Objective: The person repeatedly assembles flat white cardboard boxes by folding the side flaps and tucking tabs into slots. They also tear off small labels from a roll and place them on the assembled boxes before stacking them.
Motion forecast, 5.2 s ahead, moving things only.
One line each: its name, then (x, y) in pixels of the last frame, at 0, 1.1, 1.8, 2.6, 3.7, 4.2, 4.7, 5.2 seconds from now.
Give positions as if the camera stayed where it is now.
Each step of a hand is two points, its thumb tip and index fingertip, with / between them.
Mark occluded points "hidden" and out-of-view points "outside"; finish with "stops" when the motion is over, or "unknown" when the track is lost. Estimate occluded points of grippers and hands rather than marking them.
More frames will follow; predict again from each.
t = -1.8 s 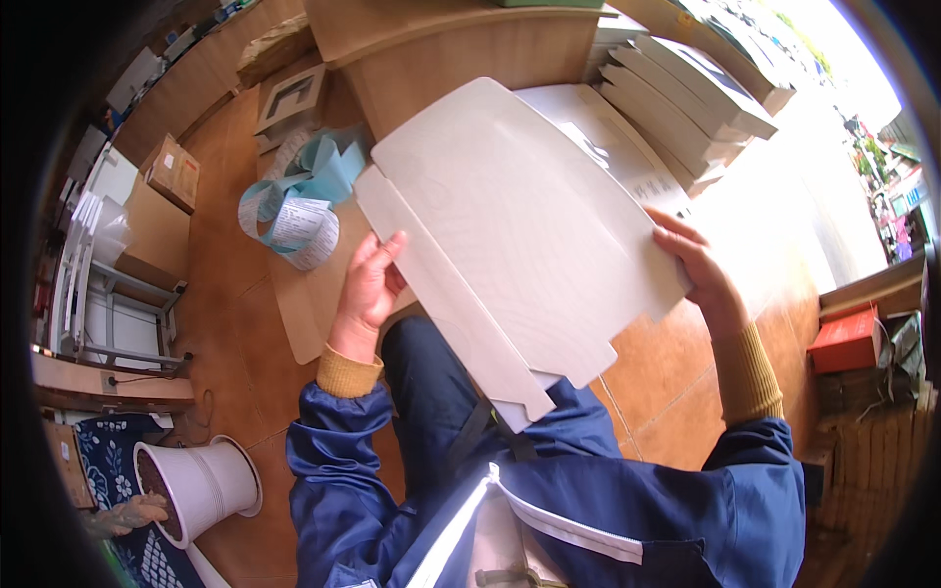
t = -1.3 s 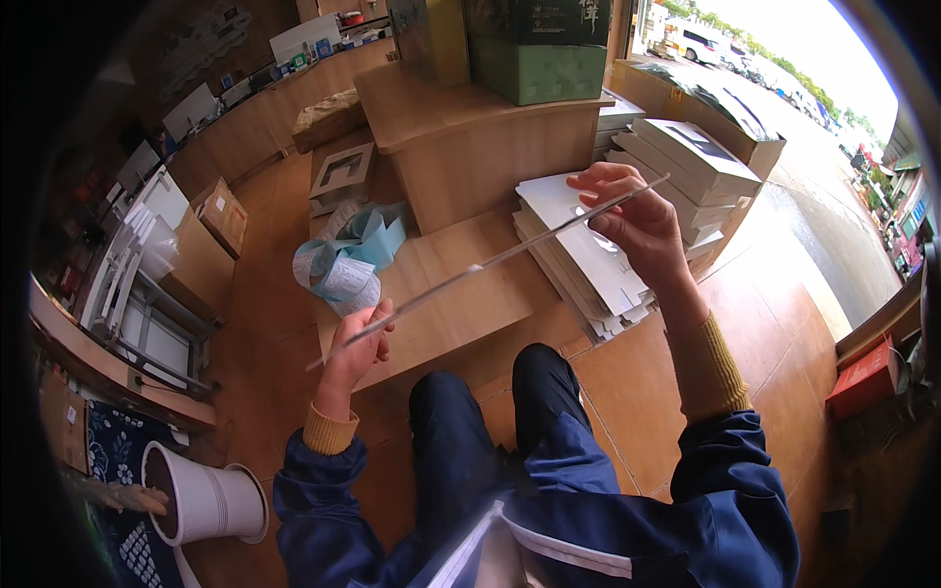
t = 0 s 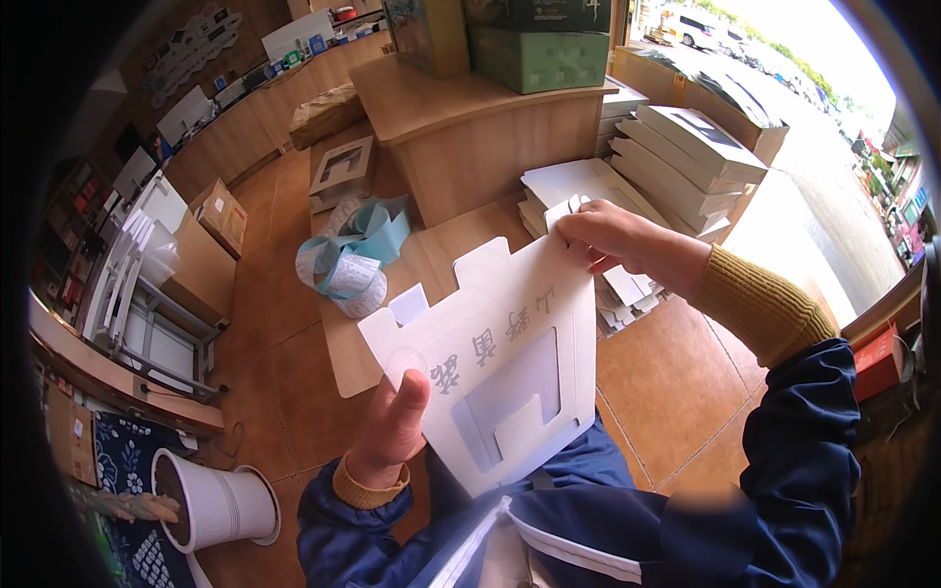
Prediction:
white cardboard window box: (500, 360) (439, 226) (462, 349) (461, 353) (488, 353) (503, 366) (508, 364) (504, 332)
left hand: (404, 375)/(445, 318) (502, 388)/(404, 265) (360, 331)/(375, 304) (397, 367)/(392, 333) (369, 313)/(409, 296) (390, 404)/(445, 324) (444, 374)/(453, 336) (428, 346)/(421, 320)
right hand: (557, 232)/(559, 248) (445, 347)/(429, 268) (526, 232)/(540, 194) (531, 263)/(551, 196) (565, 258)/(569, 244) (585, 251)/(586, 261) (615, 258)/(616, 265) (601, 243)/(605, 233)

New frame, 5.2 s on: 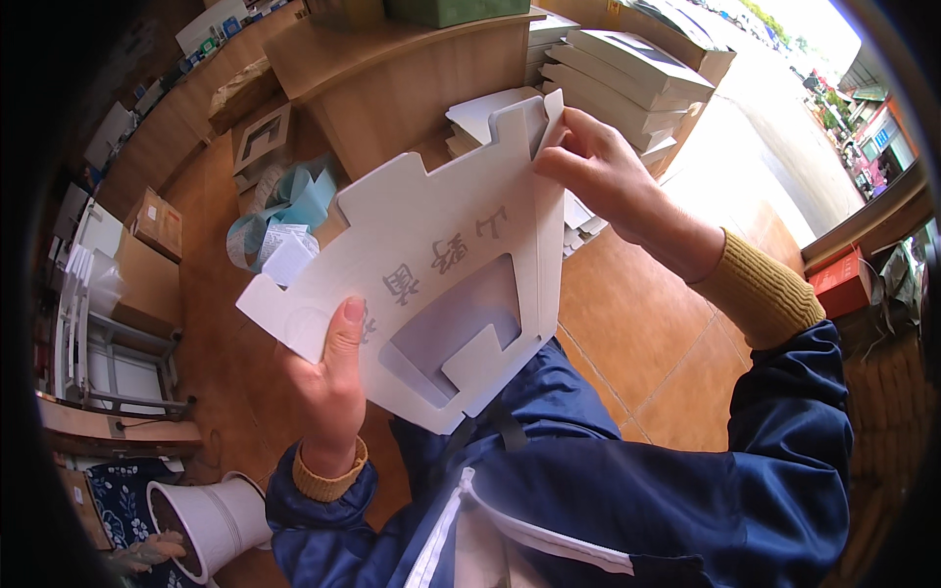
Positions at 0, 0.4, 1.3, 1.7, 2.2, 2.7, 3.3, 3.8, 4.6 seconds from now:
white cardboard window box: (434, 272) (397, 300) (389, 303) (392, 291) (408, 310) (436, 316) (417, 305) (422, 301) (403, 284)
left hand: (349, 304)/(341, 276) (293, 307)/(301, 268) (356, 372)/(361, 353) (365, 373)/(361, 336) (320, 433)/(359, 323) (391, 426)/(385, 349) (362, 388)/(362, 351) (385, 395)/(356, 339) (314, 311)/(290, 282)
right hand: (533, 160)/(537, 150) (470, 294)/(500, 193) (486, 315)/(509, 224) (487, 173)/(491, 140) (461, 151)/(465, 165) (521, 148)/(523, 171) (556, 175)/(528, 172) (535, 152)/(531, 173) (483, 310)/(485, 217)

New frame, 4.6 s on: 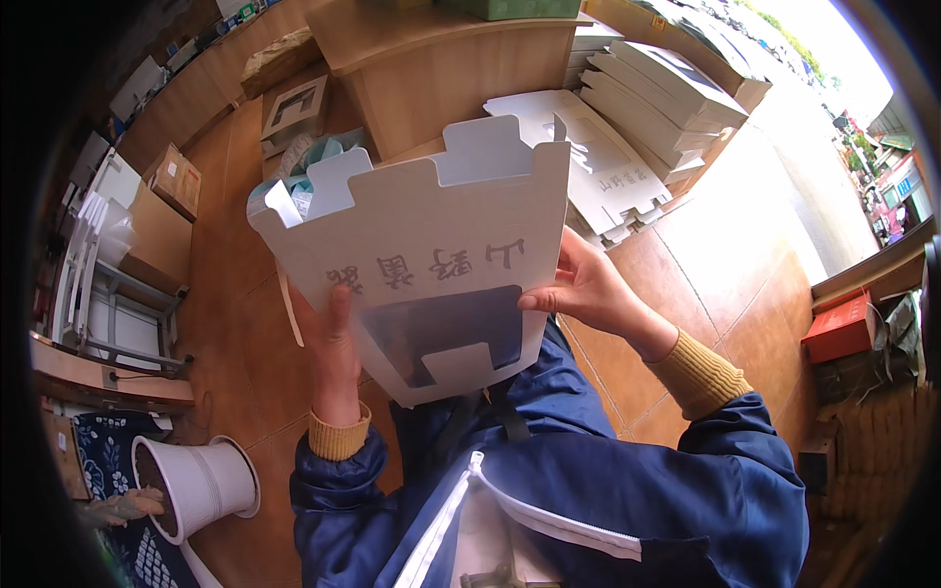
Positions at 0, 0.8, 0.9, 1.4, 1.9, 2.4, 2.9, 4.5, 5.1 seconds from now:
white cardboard window box: (431, 265) (433, 273) (438, 274) (456, 271) (460, 293) (451, 310) (451, 323) (449, 315) (453, 325)
left hand: (336, 280)/(312, 249) (366, 287)/(384, 280) (355, 296)/(384, 283) (386, 335)/(379, 291) (331, 246)/(338, 222) (332, 273)/(329, 246) (349, 283)/(343, 245) (382, 284)/(399, 261) (396, 300)/(406, 274)
right hand: (510, 300)/(520, 210) (515, 318)/(505, 294) (524, 320)/(512, 290) (541, 203)/(532, 165) (566, 174)/(538, 168) (567, 184)/(545, 180) (524, 223)/(520, 173) (508, 258)/(491, 240) (511, 275)/(488, 256)

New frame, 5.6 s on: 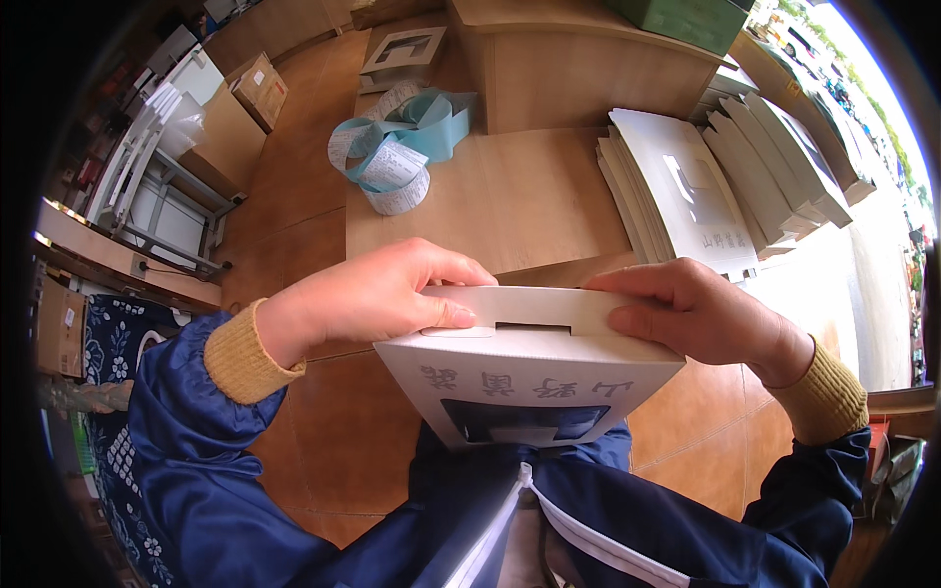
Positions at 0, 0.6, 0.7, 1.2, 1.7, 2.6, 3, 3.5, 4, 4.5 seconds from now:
white cardboard window box: (526, 365) (522, 383) (523, 381) (520, 361) (578, 299) (697, 182) (538, 260) (540, 288) (530, 283) (530, 283)
left hand: (472, 321)/(491, 299) (463, 352)/(487, 326) (456, 347)/(485, 308) (451, 380)/(451, 276) (513, 327)/(500, 213) (534, 124)/(520, 114) (475, 232)/(486, 236) (450, 243)/(430, 224) (348, 158)/(346, 156) (366, 139)/(362, 132)
right hand: (615, 319)/(588, 299) (630, 349)/(597, 323) (631, 344)/(603, 312) (614, 380)/(608, 290) (724, 331)/(719, 273) (750, 328)/(769, 300) (617, 359)/(608, 344) (570, 372)/(570, 350) (463, 154)/(459, 135) (480, 65)/(484, 63)

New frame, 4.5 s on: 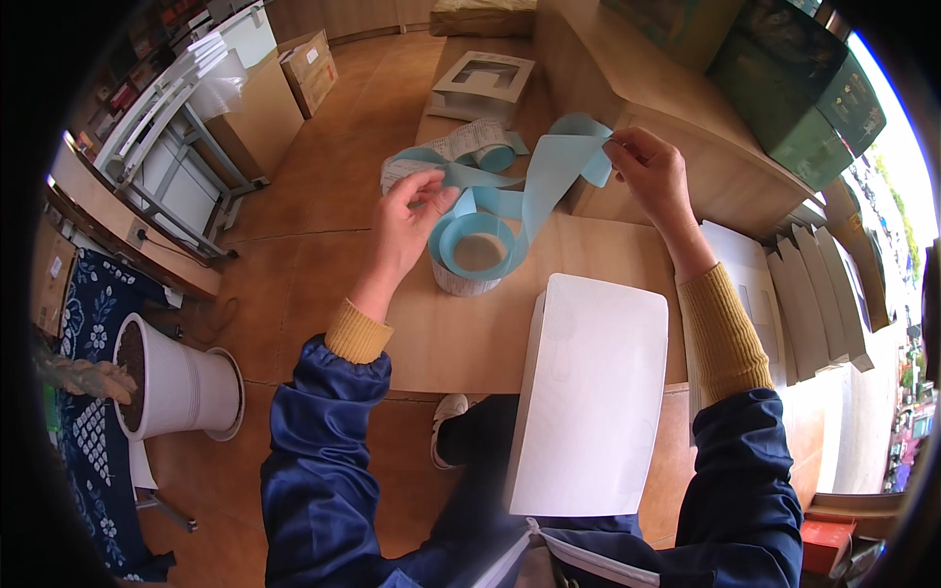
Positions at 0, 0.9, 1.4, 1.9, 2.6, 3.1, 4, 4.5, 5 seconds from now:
white cardboard window box: (591, 394) (591, 394) (591, 394) (591, 394) (591, 394) (591, 394) (591, 394) (591, 394) (571, 396)
label roll with blue backing strip: (482, 228) (505, 236) stops
small white printed label: hidden (507, 233) (516, 250) (523, 261) (614, 337) (615, 422) (585, 384) stops
left hand: (449, 194)/(441, 179) (486, 231)/(490, 222) (506, 243)/(501, 198) (508, 252)/(514, 201) (595, 334)/(590, 352) (593, 422)/(579, 433) (568, 377)/(549, 380) (557, 380)/(533, 365) (529, 379)/(490, 352)
right hand: (609, 147)/(610, 143) (529, 204)/(523, 179) (527, 257)/(529, 237) (533, 249)/(535, 241) (619, 366)/(623, 355) (637, 427)/(630, 426) (602, 393)/(607, 398) (600, 396)/(611, 403) (636, 362)/(616, 347)

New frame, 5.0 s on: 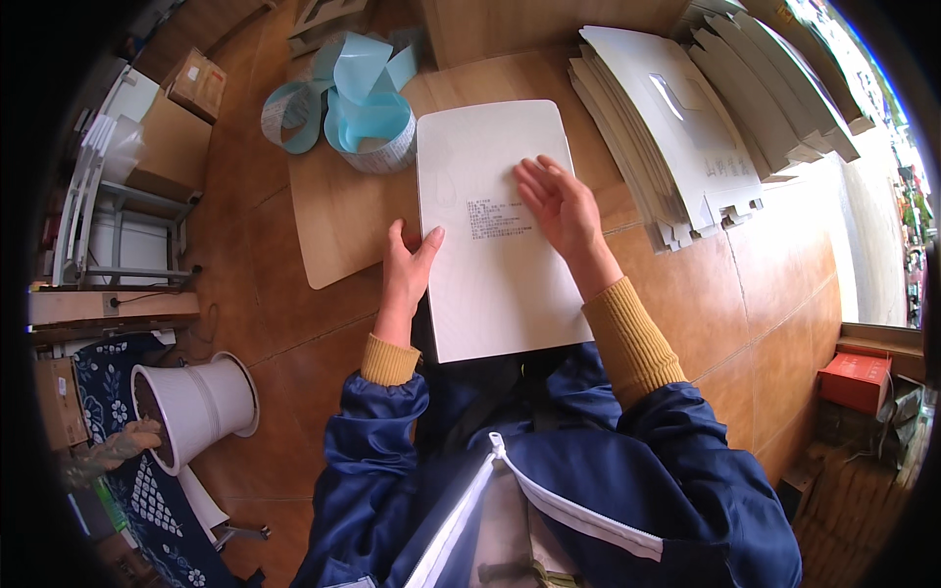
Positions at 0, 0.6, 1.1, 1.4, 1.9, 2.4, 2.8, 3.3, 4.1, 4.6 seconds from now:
white cardboard window box: (500, 235) (511, 194) hidden (813, 70) stops
white cardboard window box: (673, 118) (673, 118) (673, 118) (673, 118) (673, 118) (667, 127) (663, 155) (630, 68) (528, 260) (504, 255)
small white printed label: (498, 219) (490, 196) hidden hidden hidden hidden hidden hidden hidden hidden
left hand: (440, 230)/(406, 223) (424, 216)/(431, 197) (610, 145)/(591, 132) (534, 185)/(523, 179) (636, 166)/(624, 152) (633, 149)/(624, 153) (589, 120)/(594, 100) (370, 115)/(374, 3) (441, 416)/(481, 247) (416, 349)/(418, 231)
right hand: (541, 171)/(521, 167) (611, 302)/(645, 248) (868, 193)/(905, 199) (833, 126)/(837, 94) (733, 147)/(743, 150) (720, 163)/(722, 165) (765, 185)/(759, 150) (827, 125)/(799, 94) (650, 122)/(658, 105) (684, 130)/(696, 41)

